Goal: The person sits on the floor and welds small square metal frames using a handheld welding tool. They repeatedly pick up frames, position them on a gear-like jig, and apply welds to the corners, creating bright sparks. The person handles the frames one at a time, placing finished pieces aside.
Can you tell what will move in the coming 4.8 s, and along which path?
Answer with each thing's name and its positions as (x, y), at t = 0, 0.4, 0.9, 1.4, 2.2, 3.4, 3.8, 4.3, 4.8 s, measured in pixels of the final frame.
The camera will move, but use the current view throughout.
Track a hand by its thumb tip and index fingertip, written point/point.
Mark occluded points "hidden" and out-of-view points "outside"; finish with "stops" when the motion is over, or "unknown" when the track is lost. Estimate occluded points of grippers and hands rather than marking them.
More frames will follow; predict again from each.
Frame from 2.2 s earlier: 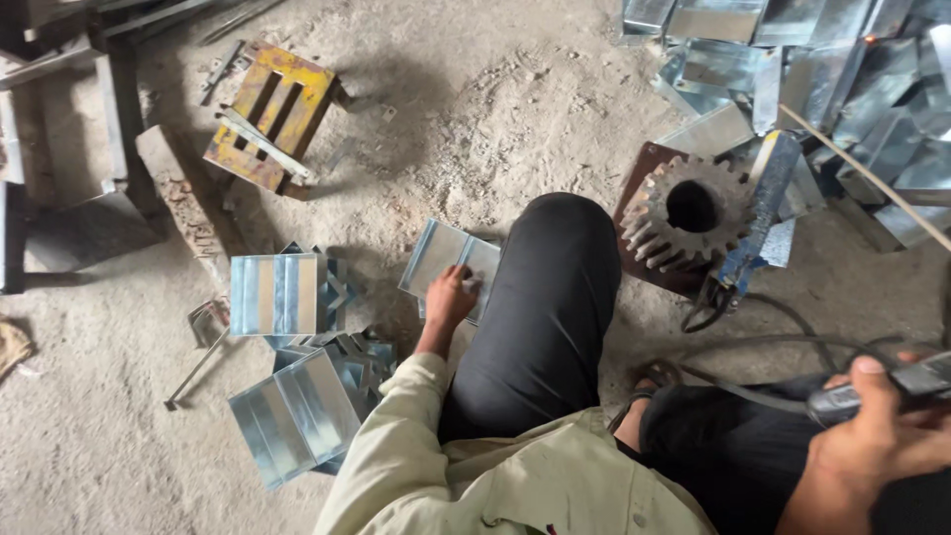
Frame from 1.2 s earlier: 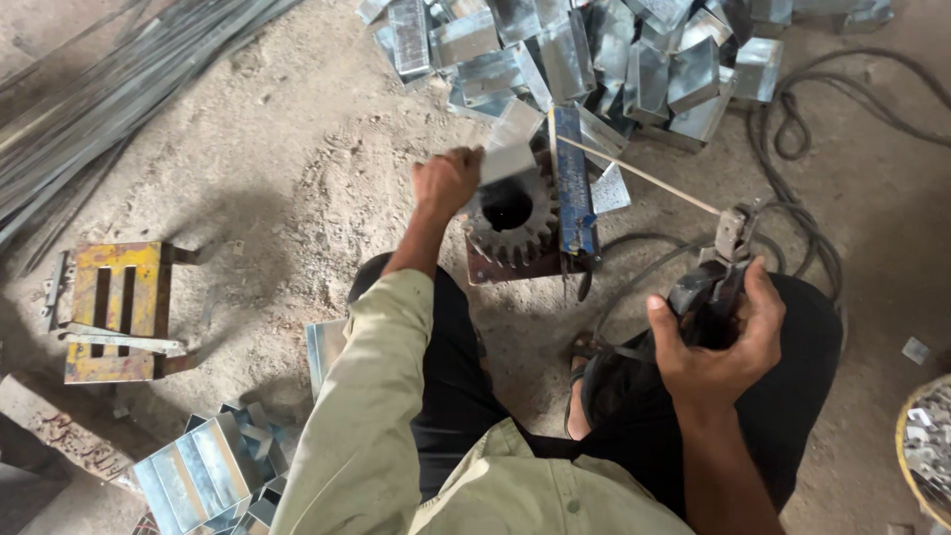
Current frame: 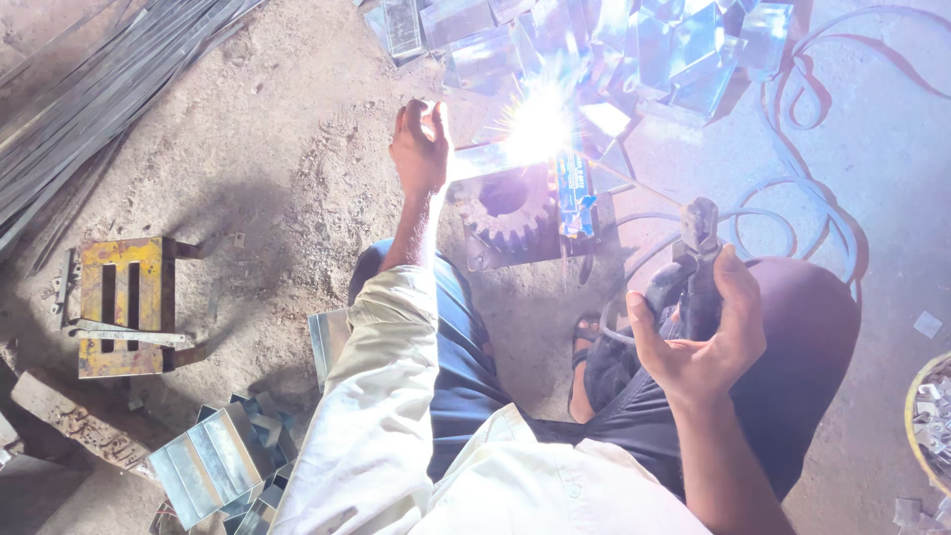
welding electrode holder with rod: (695, 275) (695, 277) (692, 274) (696, 270) (719, 273) (687, 274) stops
small galvanized metal box frame: (490, 163) (490, 163) (490, 163) (490, 163) (482, 126) hidden (482, 139) stops
left hand: (436, 106)/(430, 110) (436, 108)/(433, 112) (437, 108)/(434, 115) (436, 108)/(430, 108) (484, 129)/(476, 135) (477, 141)/(486, 146) stops
right hand: (637, 296)/(720, 259) (638, 293)/(720, 260) (636, 292)/(716, 257) (637, 291)/(723, 255) (657, 293)/(748, 261) (626, 295)/(709, 258) stops

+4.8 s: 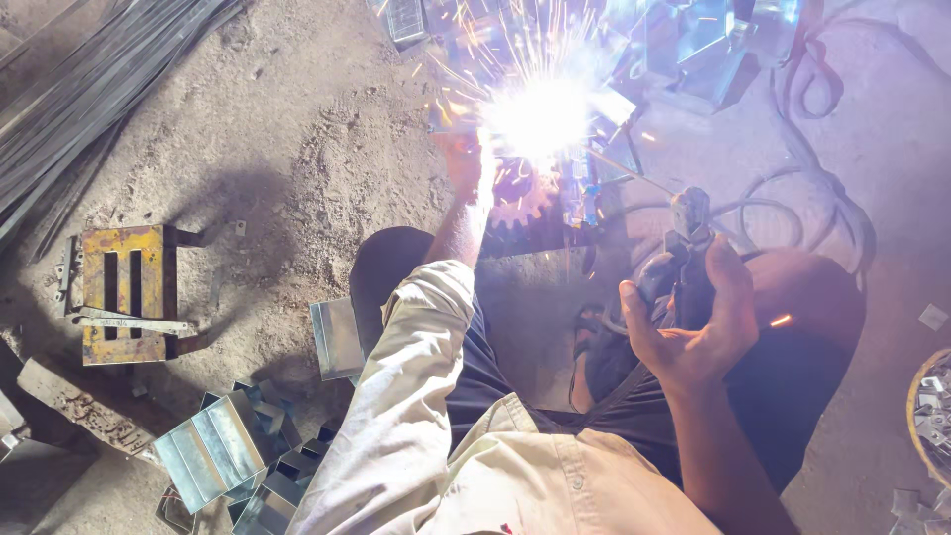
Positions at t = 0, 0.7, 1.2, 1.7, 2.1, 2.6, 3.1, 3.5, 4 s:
welding electrode holder with rod: (687, 262) (708, 264) (711, 264) (705, 264) (705, 256) (708, 259) (710, 258) (711, 254) (725, 256)
small galvanized metal box frame: (487, 131) (490, 150) (492, 149) (500, 157) (507, 154) stops
left hand: (481, 130)/(486, 137) (488, 130)/(495, 133) (499, 133)/(509, 125) (502, 132)/(503, 119) (488, 123)/(480, 105) (473, 110)/(473, 106) (473, 111)/(472, 105) (471, 108)/(467, 97) (517, 146)/(489, 99)
right hand: (630, 288)/(716, 247) (647, 281)/(740, 248) (651, 285)/(743, 252) (646, 286)/(731, 252) (645, 283)/(731, 248) (648, 281)/(734, 248) (649, 283)/(735, 247) (652, 282)/(744, 247) (663, 277)/(757, 247)

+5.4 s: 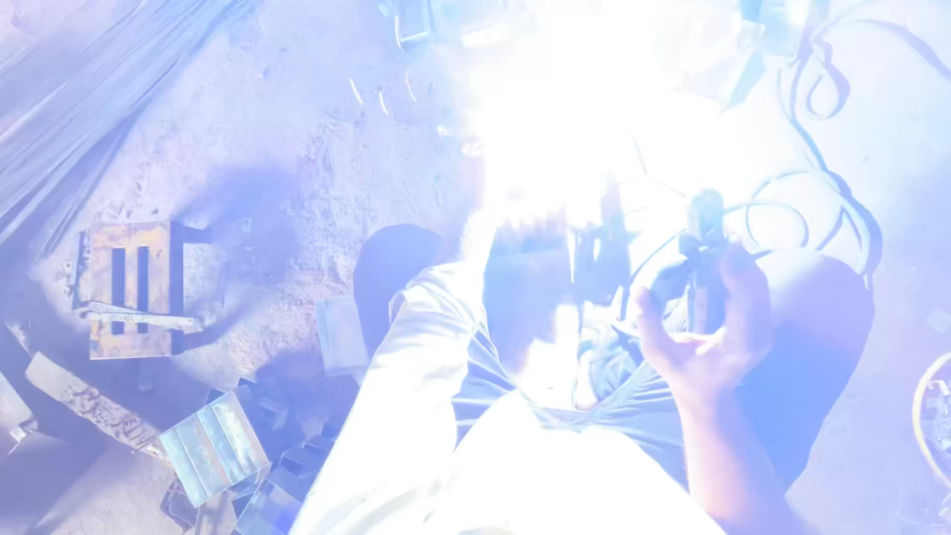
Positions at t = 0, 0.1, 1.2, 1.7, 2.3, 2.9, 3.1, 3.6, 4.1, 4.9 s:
welding electrode holder with rod: (701, 262) (706, 264) (699, 261) (738, 260) (796, 269) (776, 274) (753, 261) (704, 252) (730, 261) (705, 275)
small galvanized metal box frame: (499, 132) (498, 131) (499, 130) (499, 131) (476, 148) hidden hidden hidden hidden hidden
small galvanized metal box frame: (340, 334) (340, 334) (340, 334) (340, 334) (340, 334) (348, 337) (350, 338) (346, 330) (273, 75) (514, 141)
left hand: (492, 135)/(490, 136) (490, 134)/(490, 136) (459, 146)/(460, 145) (464, 139)/(471, 141) (463, 109)/(468, 108) (295, 161)/(329, 174) (344, 333)/(346, 342) (369, 334)/(360, 324) (311, 140)/(285, 103) (515, 164)/(504, 112)
right hand: (643, 288)/(729, 252) (647, 287)/(733, 253) (643, 287)/(731, 250) (674, 280)/(771, 249) (719, 278)/(831, 268) (710, 292)/(807, 271) (703, 279)/(790, 256) (646, 280)/(730, 238) (669, 282)/(764, 254) (645, 287)/(734, 262)

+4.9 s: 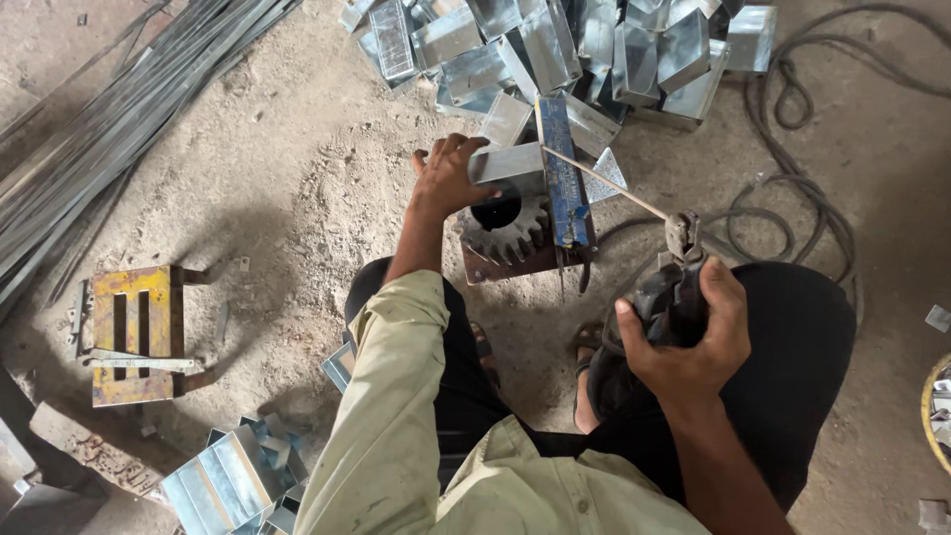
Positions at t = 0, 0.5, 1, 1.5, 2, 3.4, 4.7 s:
left hand: (497, 188)/(483, 140) (394, 117)/(408, 116) (394, 116)/(406, 114) (392, 115)/(403, 110) (508, 189)/(492, 151) (440, 170)/(434, 177) (475, 158)/(483, 160)
right hand: (625, 301)/(704, 271) (618, 296)/(694, 263) (612, 297)/(686, 264) (619, 295)/(691, 261) (636, 297)/(721, 267) (612, 315)/(685, 279) (631, 304)/(720, 270)

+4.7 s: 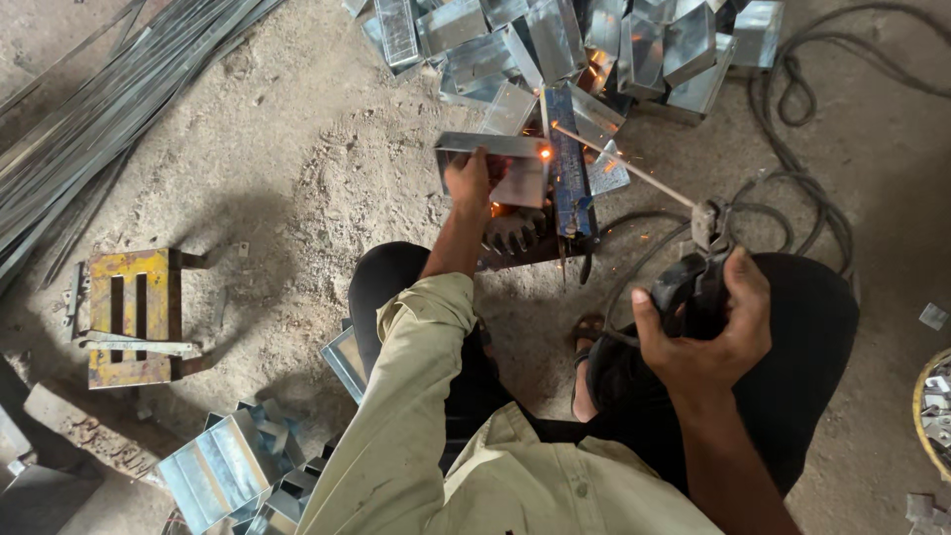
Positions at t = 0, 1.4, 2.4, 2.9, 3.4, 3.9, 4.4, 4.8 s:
welding electrode holder with rod: (701, 273) (679, 273) (716, 268) (704, 269) (673, 274) stops
small galvanized metal box frame: (492, 168) (504, 169) (505, 167) (493, 145) (490, 160) stops
left hand: (482, 146)/(491, 148) (474, 132)/(471, 114) (480, 120)/(469, 105) (492, 140)/(481, 136) (482, 151)/(475, 151) (463, 168)/(464, 176) (448, 182)/(454, 186) (449, 182)/(453, 184)
right hand: (641, 291)/(732, 257) (628, 293)/(703, 259) (652, 286)/(748, 256) (645, 291)/(733, 253) (621, 295)/(695, 261) stops

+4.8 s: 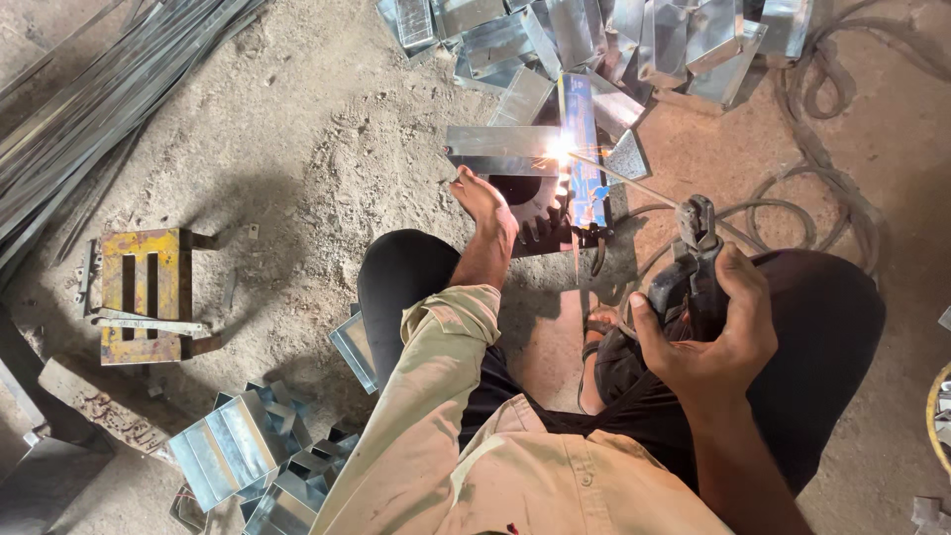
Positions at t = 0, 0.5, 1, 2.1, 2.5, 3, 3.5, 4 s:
welding electrode holder with rod: (697, 269) (700, 267) (740, 272) (790, 275) (779, 276) (704, 250) (639, 240) (660, 240)
small galvanized metal box frame: (504, 149) (504, 149) (504, 149) outside hidden hidden hidden hidden
small galvanized metal box frame: hidden hidden hidden hidden hidden (399, 333) (388, 324) (374, 280)
left hand: (463, 170)/(466, 173) (463, 168)/(465, 172) (464, 163)/(465, 165) outside (356, 305)/(321, 292) (399, 362)/(381, 357) (429, 328)/(407, 320) (379, 318)/(376, 295)
right hand: (641, 295)/(720, 259) (645, 293)/(729, 255) (674, 292)/(775, 263) (716, 290)/(827, 268) (716, 303)/(805, 278) (670, 274)/(739, 240) (598, 273)/(664, 240) (623, 260)/(694, 216)

